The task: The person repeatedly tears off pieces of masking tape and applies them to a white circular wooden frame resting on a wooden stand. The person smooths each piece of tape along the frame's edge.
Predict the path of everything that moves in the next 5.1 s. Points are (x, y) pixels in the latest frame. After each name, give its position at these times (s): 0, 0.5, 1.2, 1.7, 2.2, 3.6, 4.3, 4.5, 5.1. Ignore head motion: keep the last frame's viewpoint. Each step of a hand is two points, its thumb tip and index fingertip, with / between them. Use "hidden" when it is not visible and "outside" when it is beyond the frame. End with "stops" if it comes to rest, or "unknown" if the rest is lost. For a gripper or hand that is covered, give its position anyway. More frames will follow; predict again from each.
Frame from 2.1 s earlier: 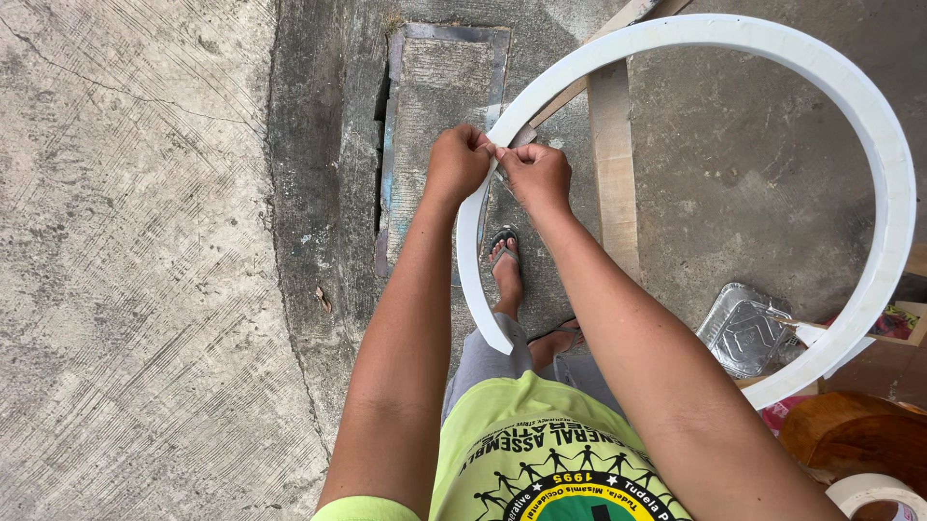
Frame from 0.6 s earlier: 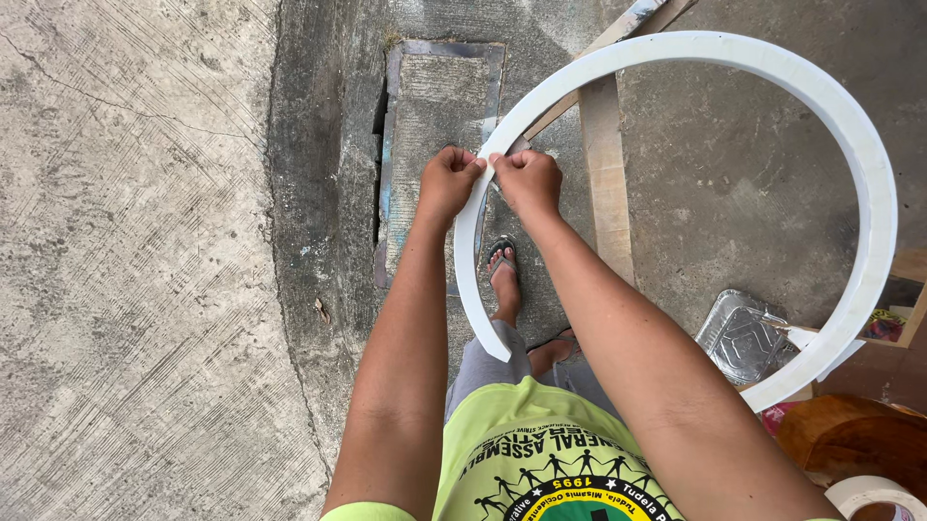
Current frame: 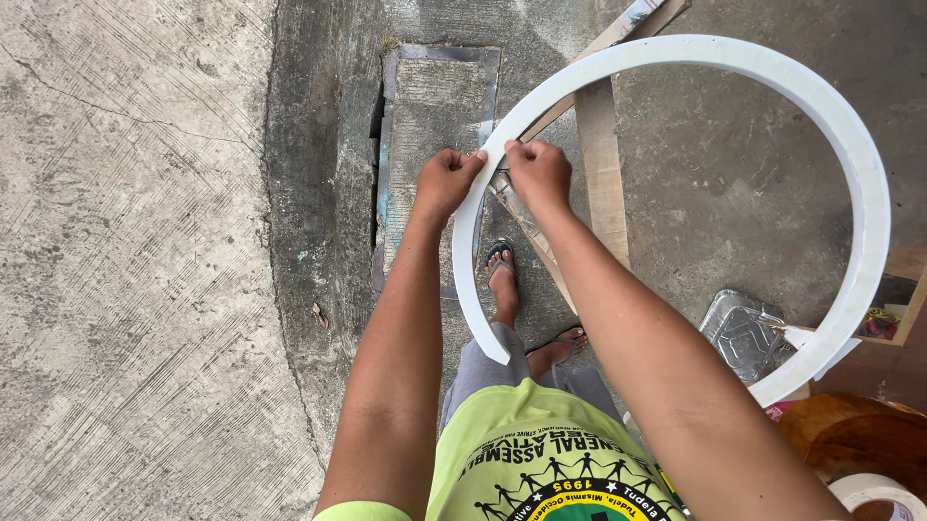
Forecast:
left hand: (485, 157)/(472, 170) (479, 162)/(474, 169) (474, 169)/(473, 168) (482, 165)/(473, 170) (482, 164)/(473, 170) (464, 180)/(466, 183) (457, 161)/(456, 170) (480, 181)/(474, 170) outside
right hand: (508, 147)/(508, 161) (490, 175)/(492, 180) (484, 184)/(495, 186) (489, 176)/(493, 181) (495, 166)/(497, 172) (610, 263)/(609, 264) (660, 311)/(658, 303) (706, 358)/(704, 349) outside

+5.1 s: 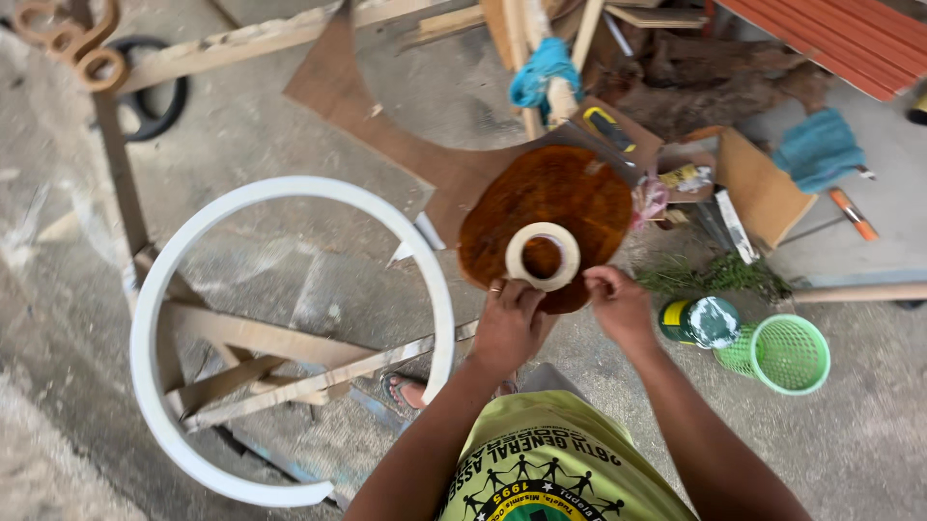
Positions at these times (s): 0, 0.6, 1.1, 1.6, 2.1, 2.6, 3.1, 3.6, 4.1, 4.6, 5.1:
roll of masking tape: (542, 256) (542, 245) (507, 249) (488, 257) (498, 263) (492, 264) (490, 265) (486, 266) (492, 272) (490, 260) (503, 248)
short strip of masking tape: hidden hidden hidden (539, 254) (555, 252) (552, 260) (552, 269) (551, 273) (552, 270) (555, 262) (584, 240)
left hand: (538, 314)/(541, 295) (566, 286)/(554, 266) (534, 284)/(517, 267) (535, 265)/(502, 257) (544, 291)/(519, 271) (536, 295)/(514, 272) (535, 295)/(513, 270) (532, 295)/(509, 269) (538, 290)/(516, 274) (537, 273)/(515, 257) (543, 272)/(525, 244)
right hand: (590, 283)/(583, 274) (586, 263)/(590, 248) (551, 250)/(551, 248) (561, 253)/(561, 252) (552, 262)/(574, 243) (537, 275)/(538, 251) (545, 271)/(548, 249) (538, 273)/(533, 268) (538, 266)/(539, 266) (541, 266)/(534, 260) (580, 247)/(573, 233)

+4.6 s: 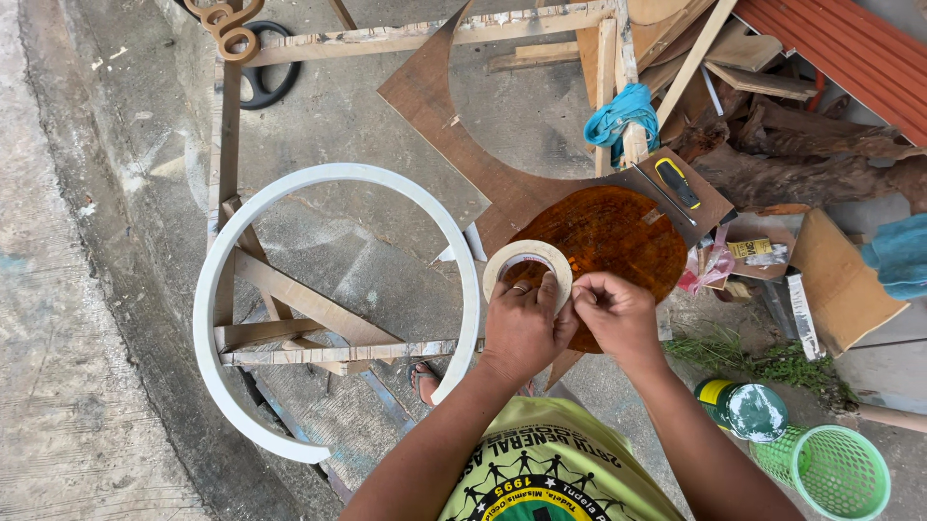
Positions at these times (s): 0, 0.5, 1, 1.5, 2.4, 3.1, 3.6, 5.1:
roll of masking tape: (527, 276) (542, 269) (561, 300) (561, 300) hidden hidden hidden hidden
short strip of masking tape: (589, 294) (626, 281) (561, 289) (366, 369) (196, 394) (216, 383) (221, 376) (210, 380)
left hand: (569, 299)/(551, 279) (576, 301)/(564, 270) (541, 312)/(538, 288) (367, 372)/(370, 374) (203, 400)/(211, 401) (208, 401)/(214, 400) (223, 381)/(230, 386) (219, 384)/(227, 388)
right hand: (575, 294)/(569, 287) (620, 287)/(616, 272) (564, 289)/(557, 280) (381, 361)/(370, 363) (205, 381)/(196, 384) (225, 365)/(220, 368) (226, 368)/(222, 369) (216, 369)/(214, 371)

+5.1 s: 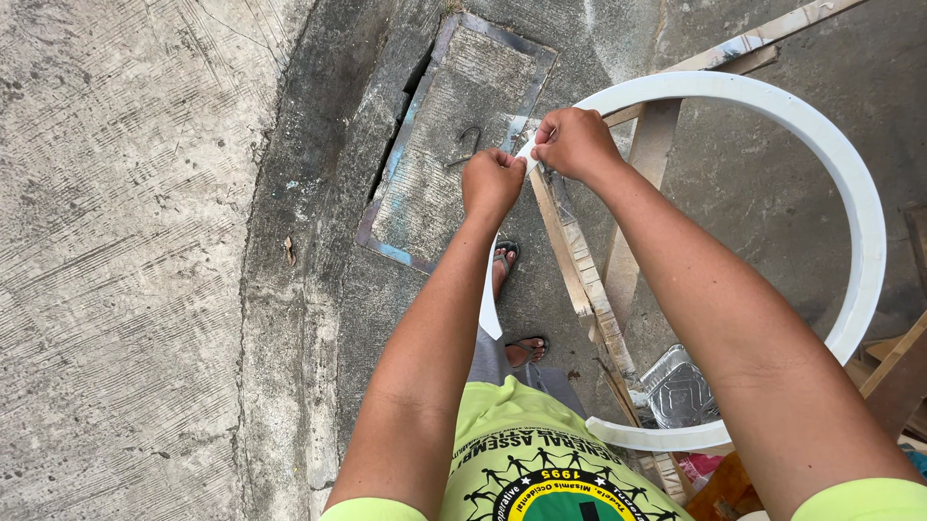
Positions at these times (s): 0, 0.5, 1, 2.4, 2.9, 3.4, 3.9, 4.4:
left hand: (525, 164)/(521, 173) (525, 167)/(520, 175) (523, 164)/(517, 171) (525, 168)/(517, 174) (527, 170)/(519, 176) (518, 168)/(504, 161) (514, 170)/(508, 161) (534, 154)/(523, 163)
right hand: (541, 151)/(538, 149) (540, 153)/(538, 150) (541, 152)/(541, 152) (550, 154)/(550, 153) (536, 157)/(546, 153) (530, 162)/(545, 155) (528, 171)/(547, 158) (558, 137)/(577, 142)

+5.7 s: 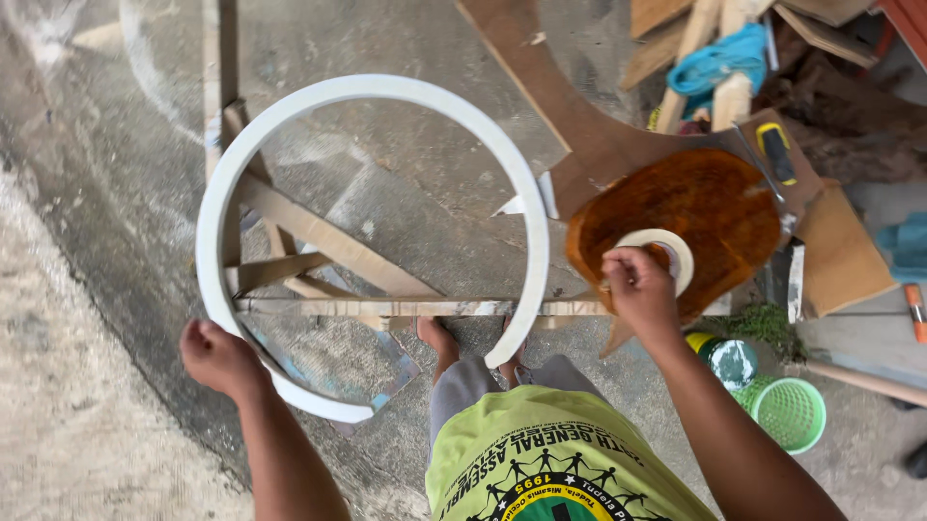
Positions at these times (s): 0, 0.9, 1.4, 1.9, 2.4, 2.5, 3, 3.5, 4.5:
roll of masking tape: (653, 263) (702, 272) (721, 277) (748, 304) (724, 295) (719, 296) (677, 292) (694, 284) (713, 275)
short strip of masking tape: hidden hidden hidden hidden hidden hidden (727, 296) (759, 296) (780, 320)
left hand: (200, 325)/(194, 322) (704, 312)/(693, 287) (724, 317)/(711, 295) (756, 338)/(743, 312) (734, 332)/(719, 303) (734, 333)/(719, 305) (716, 318)/(683, 287) (721, 326)/(700, 285) (735, 312)/(728, 277)
right hand: (611, 265)/(605, 258) (750, 309)/(772, 287) (770, 299)/(770, 296) (757, 316)/(765, 317) (767, 312)/(790, 291) (759, 307)/(763, 300) (749, 296)/(747, 296) (740, 307)/(780, 296) (767, 307)/(771, 306)

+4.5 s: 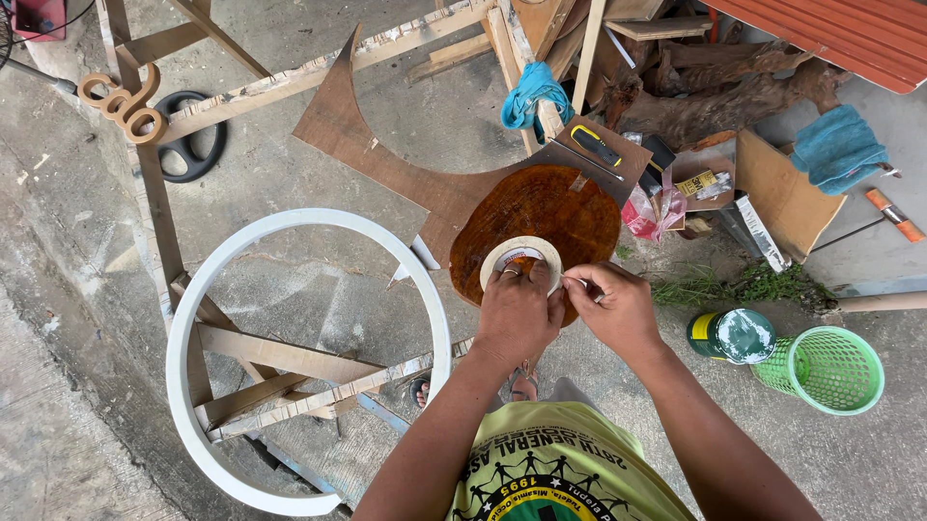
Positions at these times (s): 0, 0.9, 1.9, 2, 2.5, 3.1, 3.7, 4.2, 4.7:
short strip of masking tape: (582, 287) (576, 274) (453, 316) (420, 336) (265, 462) (210, 477) (227, 470) (226, 474) (222, 476)
left hand: (560, 294)/(541, 267) (558, 287)/(539, 257) (449, 324)/(447, 325) (416, 345)/(415, 348) (264, 468)/(270, 468) (217, 483)/(224, 480) (234, 476)/(242, 476) stops
right hand: (569, 280)/(569, 278) (572, 274)/(566, 269) (463, 315)/(451, 310) (430, 336)/(418, 332) (267, 455)/(260, 451) (203, 470)/(198, 474) (222, 461)/(215, 460) stops

